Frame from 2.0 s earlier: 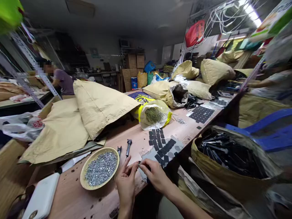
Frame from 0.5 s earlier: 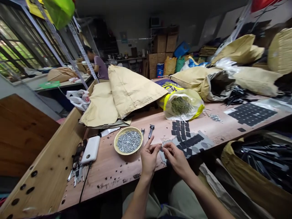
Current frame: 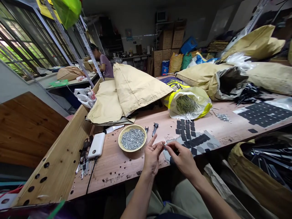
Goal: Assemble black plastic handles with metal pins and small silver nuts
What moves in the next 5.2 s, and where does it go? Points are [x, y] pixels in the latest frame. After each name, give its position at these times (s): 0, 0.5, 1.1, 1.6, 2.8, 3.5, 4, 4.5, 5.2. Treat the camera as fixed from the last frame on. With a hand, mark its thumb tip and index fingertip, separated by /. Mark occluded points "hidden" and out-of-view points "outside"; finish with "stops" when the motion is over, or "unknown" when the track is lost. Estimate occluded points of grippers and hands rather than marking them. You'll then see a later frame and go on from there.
thin metal pin: [165, 145] [166, 145] [166, 147] [150, 141] [150, 141] [150, 140] [156, 143] [158, 145] [159, 145]
left hand: [162, 143]/[156, 135] [164, 144]/[156, 133] [165, 145]/[157, 134] [138, 136]/[137, 132] [135, 136]/[135, 137] [144, 140]/[139, 133] [152, 142]/[146, 135] [155, 143]/[146, 134] [158, 143]/[150, 134]
right hand: [167, 148]/[166, 149] [168, 148]/[166, 149] [166, 151]/[166, 151] [198, 143]/[199, 146] [216, 155]/[216, 154] [153, 141]/[152, 141] [160, 146]/[159, 146] [162, 147]/[159, 148] [162, 148]/[160, 150]

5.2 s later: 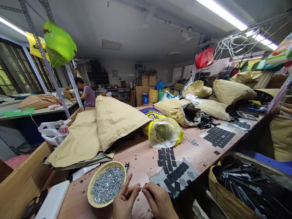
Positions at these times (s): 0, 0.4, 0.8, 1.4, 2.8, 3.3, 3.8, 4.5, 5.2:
thin metal pin: [141, 189] [144, 190] hidden hidden hidden [143, 188] [136, 186] [138, 186] [137, 190]
black plastic handle: hidden [146, 186] hidden hidden hidden hidden [146, 191] [147, 192] [146, 196]
left hand: [140, 186]/[132, 174] [143, 190]/[135, 177] [115, 185]/[112, 179] [114, 186]/[115, 190] [109, 186]/[107, 188] [120, 184]/[114, 180] [133, 184]/[127, 177] [136, 185]/[126, 171] [135, 186]/[125, 174]
right hand: [145, 192]/[143, 196] [146, 193]/[144, 200] [181, 175]/[182, 178] [179, 182]/[181, 185] [135, 188]/[135, 190] [145, 184]/[146, 187] [138, 189]/[138, 191] [139, 189]/[139, 192] [140, 191]/[140, 193]

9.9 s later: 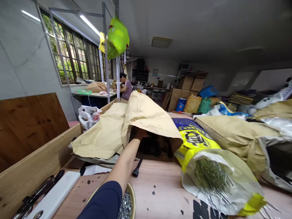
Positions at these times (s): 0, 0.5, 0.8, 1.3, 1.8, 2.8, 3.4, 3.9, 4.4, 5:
left hand: [153, 137]/[151, 127] [162, 158]/[159, 153] [167, 184]/[170, 166] [145, 198]/[143, 187] outside/[163, 217] [158, 209]/[153, 197] outside outside outside outside

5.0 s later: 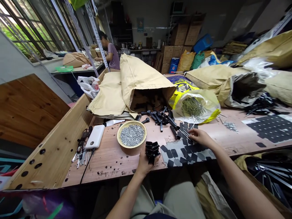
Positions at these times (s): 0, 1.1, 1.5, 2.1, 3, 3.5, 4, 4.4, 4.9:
bunch of black plastic handles: [152, 151] [156, 154] [157, 155] [158, 157] [152, 154] stops
thin metal pin: [184, 134] [166, 146] [159, 149] [160, 149] hidden hidden hidden hidden hidden
right hand: [189, 136]/[188, 134] [170, 147]/[171, 149] [163, 147]/[163, 149] [163, 147]/[163, 149] [183, 132]/[184, 133] [185, 120]/[181, 121] unknown

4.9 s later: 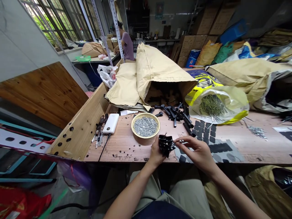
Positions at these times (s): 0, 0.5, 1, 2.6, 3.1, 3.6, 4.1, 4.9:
bunch of black plastic handles: [166, 145] [165, 146] [164, 144] [166, 141] [176, 152] [181, 156] [194, 175] [219, 198]
thin metal pin: [177, 143] [166, 145] [166, 145] hidden hidden hidden hidden hidden
thin metal pin: hidden hidden hidden [170, 184] [195, 181] [212, 165] [204, 172] hidden
left hand: [170, 150]/[165, 139] [170, 151]/[165, 140] [170, 149]/[164, 140] [173, 145]/[164, 136] [178, 157]/[175, 146] [189, 164]/[181, 153] [203, 188]/[193, 168] [229, 211]/[212, 176]
right hand: [178, 144]/[177, 143] [171, 146]/[169, 143] [173, 145]/[169, 141] [173, 187]/[175, 191] [205, 191]/[209, 199] [226, 176]/[215, 167] [209, 187]/[200, 170] outside/[216, 177]

